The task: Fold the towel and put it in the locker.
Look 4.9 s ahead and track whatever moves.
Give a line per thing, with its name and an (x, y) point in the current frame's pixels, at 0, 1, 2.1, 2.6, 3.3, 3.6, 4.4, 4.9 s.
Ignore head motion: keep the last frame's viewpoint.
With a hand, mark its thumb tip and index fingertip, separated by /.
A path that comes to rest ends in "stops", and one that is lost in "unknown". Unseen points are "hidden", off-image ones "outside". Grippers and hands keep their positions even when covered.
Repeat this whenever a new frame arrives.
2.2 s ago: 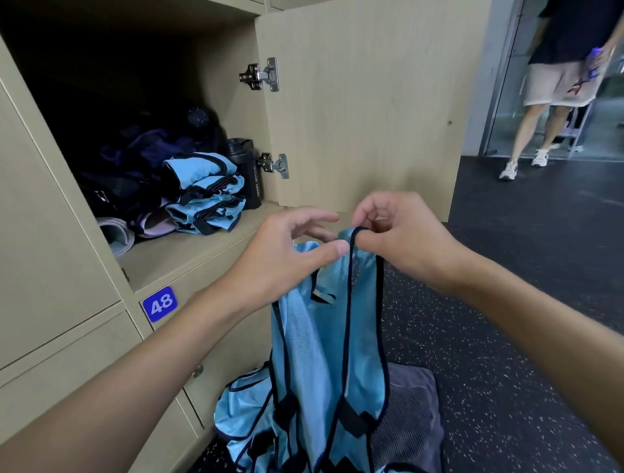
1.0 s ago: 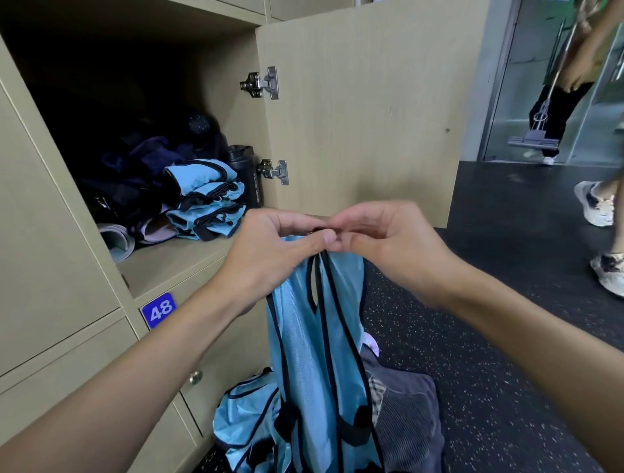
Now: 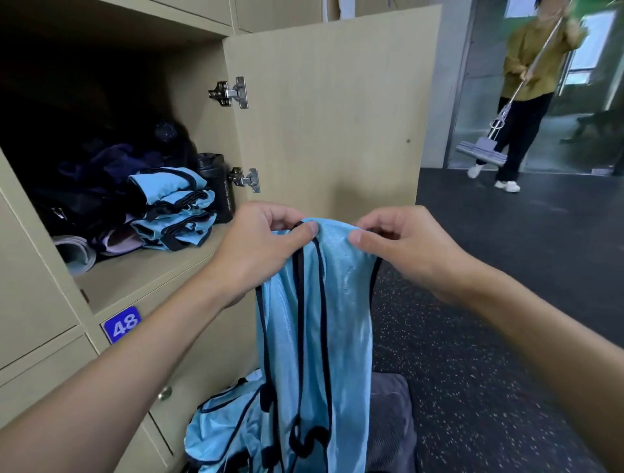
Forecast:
light blue sports bib with black trim: (320, 346) (386, 364) (365, 356) (361, 332) (351, 337) (365, 332) (341, 342) (333, 338)
left hand: (316, 224)/(315, 237) (346, 249)/(375, 211) (328, 245)/(338, 260) (320, 185)/(321, 182) (320, 210)/(296, 175) (334, 238)/(302, 203) (324, 233)/(291, 174) (311, 216)/(278, 173)
right hand: (348, 234)/(349, 241) (381, 256)/(376, 271) (356, 229)/(358, 239) (367, 187)/(382, 185) (362, 211)/(356, 200) (363, 212)/(373, 184) (348, 259)/(367, 179) (342, 269)/(364, 181)

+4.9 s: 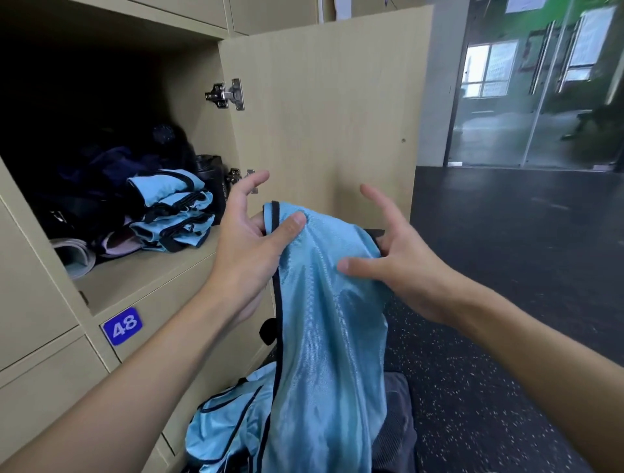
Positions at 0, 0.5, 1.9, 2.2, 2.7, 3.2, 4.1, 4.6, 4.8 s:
light blue sports bib with black trim: (327, 336) (337, 339) (322, 305) (349, 340) (337, 336) (336, 336) (337, 332) (330, 349) (332, 355)
left hand: (304, 216)/(271, 174) (305, 238)/(276, 186) (293, 225)/(260, 172) (317, 242)/(269, 214) (299, 249)/(244, 207) (293, 250)/(239, 208) (286, 259)/(257, 215) (307, 292)/(296, 210) (307, 280)/(309, 252)
right hand: (336, 268)/(357, 181) (347, 267)/(361, 189) (333, 265)/(378, 193) (336, 260)/(375, 183) (328, 276)/(363, 190) (340, 252)/(379, 179) (350, 239)/(361, 213) (351, 287)/(345, 267) (354, 271)/(362, 279)

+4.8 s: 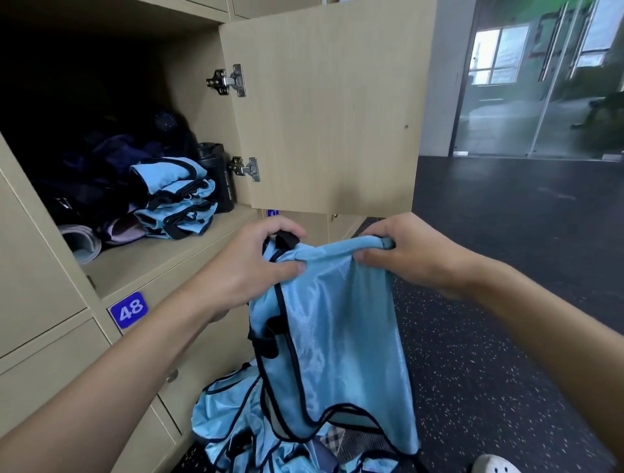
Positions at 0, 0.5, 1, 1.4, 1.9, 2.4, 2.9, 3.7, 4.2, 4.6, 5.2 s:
light blue sports bib with black trim: (331, 336) (339, 311) (324, 335) (314, 301) (337, 314) (314, 310) (328, 307) (336, 270) (338, 271) (302, 269) (234, 196)
left hand: (308, 264)/(310, 236) (304, 257)/(286, 266) (307, 244)/(285, 266) (300, 236)/(303, 226) (336, 234)/(310, 224) (324, 229)/(262, 189) (342, 285)/(316, 188) (342, 244)/(293, 177) (319, 300)/(315, 213) (278, 279)/(286, 231) (233, 195)/(209, 157)
right hand: (354, 255)/(362, 263) (363, 240)/(371, 249) (336, 252)/(350, 258) (341, 253)/(323, 241) (327, 244)/(362, 186) (322, 271)/(345, 193) (341, 250)/(353, 185) (332, 252)/(353, 172) (322, 258)/(310, 223) (312, 306)/(292, 227) (246, 186)/(257, 161)

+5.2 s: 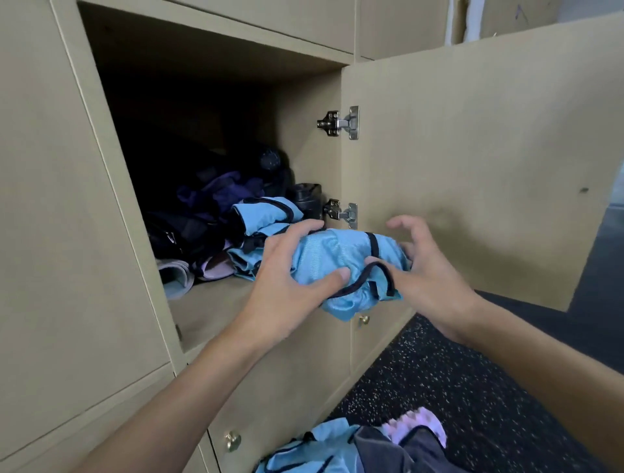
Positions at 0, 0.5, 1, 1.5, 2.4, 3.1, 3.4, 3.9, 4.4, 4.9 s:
light blue sports bib with black trim: (346, 265) (278, 180) (265, 190) (268, 203) (276, 195) (265, 190) stops
gray ribbed towel with plaid band: (380, 454) (380, 454) (380, 454) (380, 454) (380, 454) (380, 454) (380, 454) outside outside outside
left hand: (351, 272)/(330, 222) (273, 178)/(263, 163) (265, 185)/(249, 170) (267, 203)/(256, 188) (270, 192)/(261, 175) (312, 243)/(303, 236) (350, 353)/(348, 343) (394, 472)/(388, 434) (408, 469)/(403, 443) (438, 428)/(434, 426)
right hand: (363, 257)/(381, 227) (278, 185)/(287, 163) (268, 187)/(264, 166) (273, 202)/(268, 183) (278, 197)/(276, 175) (318, 248)/(317, 233) (366, 360)/(364, 348) outside/(424, 465) outside (455, 433)/(459, 420)

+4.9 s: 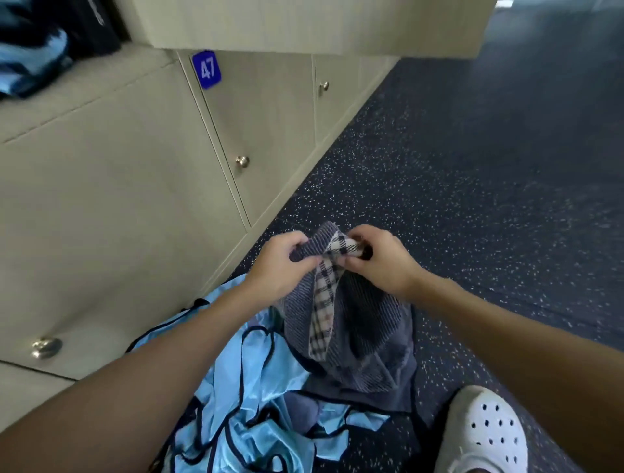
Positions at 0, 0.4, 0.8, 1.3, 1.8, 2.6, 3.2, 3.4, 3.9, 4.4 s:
left hand: (318, 259)/(314, 258) (235, 42)/(228, 59) outside outside outside outside (144, 200)/(117, 216) outside (55, 188)/(8, 120) outside
right hand: (336, 259)/(341, 245) (360, 119)/(395, 110) outside (52, 9)/(153, 122) outside/(60, 150) (73, 154)/(164, 194) outside outside outside/(164, 92) (76, 21)/(117, 96)

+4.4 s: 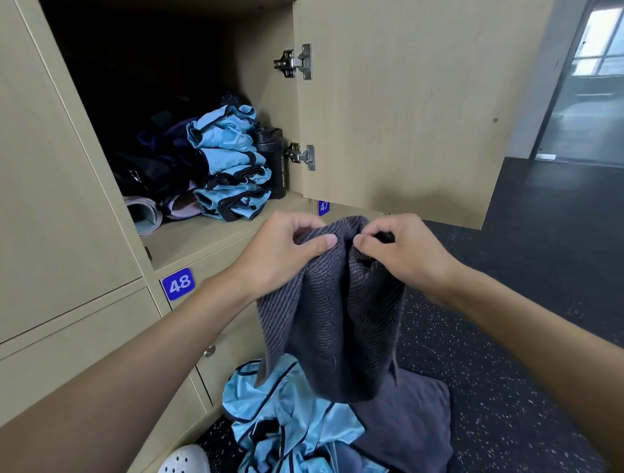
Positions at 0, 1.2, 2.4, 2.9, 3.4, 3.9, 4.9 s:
gray ribbed towel with plaid band: (336, 307) (327, 307) (356, 323) (366, 343) (341, 337) (346, 302) (358, 307)
left hand: (334, 240)/(336, 247) (275, 217)/(276, 209) (329, 243)/(365, 215) (350, 223)/(353, 249) (325, 242)/(336, 234) (246, 219)/(259, 198) (250, 226)/(255, 211)
right hand: (354, 238)/(357, 253) (424, 233)/(421, 218) (358, 252)/(354, 242) (341, 255)/(345, 266) (353, 247)/(337, 237) (468, 226)/(459, 214) (471, 225)/(467, 229)

